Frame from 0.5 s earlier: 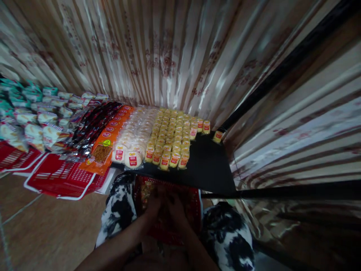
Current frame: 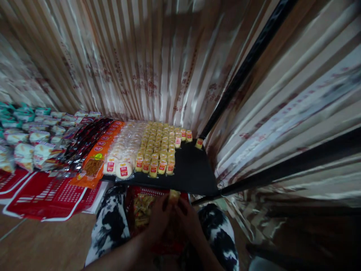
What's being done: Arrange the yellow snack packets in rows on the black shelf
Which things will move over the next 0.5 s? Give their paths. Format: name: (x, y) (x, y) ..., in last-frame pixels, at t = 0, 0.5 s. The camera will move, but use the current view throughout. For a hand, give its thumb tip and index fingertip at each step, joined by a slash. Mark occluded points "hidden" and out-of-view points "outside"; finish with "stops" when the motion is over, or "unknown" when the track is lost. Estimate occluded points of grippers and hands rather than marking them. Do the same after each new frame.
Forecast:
yellow snack packet with red label: (174, 196) (188, 174)
left hand: (170, 205)/(170, 195) (183, 184)/(182, 174)
right hand: (175, 206)/(174, 199) (189, 177)/(190, 173)

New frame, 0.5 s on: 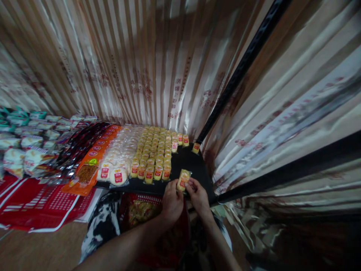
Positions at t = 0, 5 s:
yellow snack packet with red label: (183, 180) (174, 150)
left hand: (178, 191)/(178, 180) (146, 234)/(147, 220)
right hand: (185, 183)/(185, 179) (147, 214)/(145, 213)

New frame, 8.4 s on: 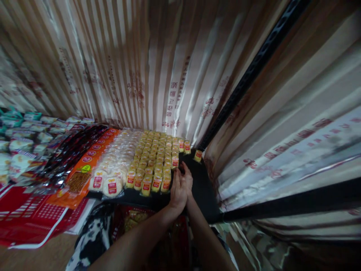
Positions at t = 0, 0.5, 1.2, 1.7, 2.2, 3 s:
yellow snack packet with red label: hidden hidden hidden hidden (160, 228) (182, 194)

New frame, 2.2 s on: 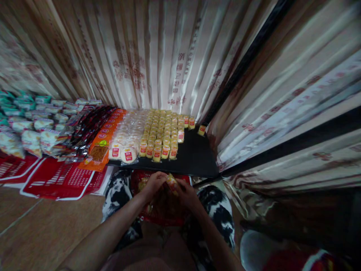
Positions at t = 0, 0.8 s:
yellow snack packet with red label: (171, 182) (189, 157)
left hand: (167, 177)/(168, 178) (185, 161)/(185, 155)
right hand: (175, 183)/(171, 180) (189, 161)/(188, 158)

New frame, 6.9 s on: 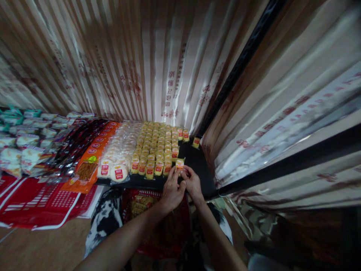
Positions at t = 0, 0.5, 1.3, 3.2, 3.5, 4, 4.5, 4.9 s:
yellow snack packet with red label: (179, 166) (177, 159) (175, 157) (175, 160) (175, 160) (175, 160) hidden hidden
yellow snack packet with red label: hidden hidden hidden hidden (173, 205) (182, 179) (178, 165) (175, 166)
left hand: (182, 182)/(181, 169) (185, 175)/(181, 165) (182, 174)/(179, 164) (158, 220)/(162, 206) (163, 216)/(165, 207) (174, 190)/(178, 183) (172, 185)/(177, 177) (171, 183)/(177, 179)
right hand: (181, 171)/(181, 167) (179, 164)/(178, 160) (176, 164)/(177, 158) unknown

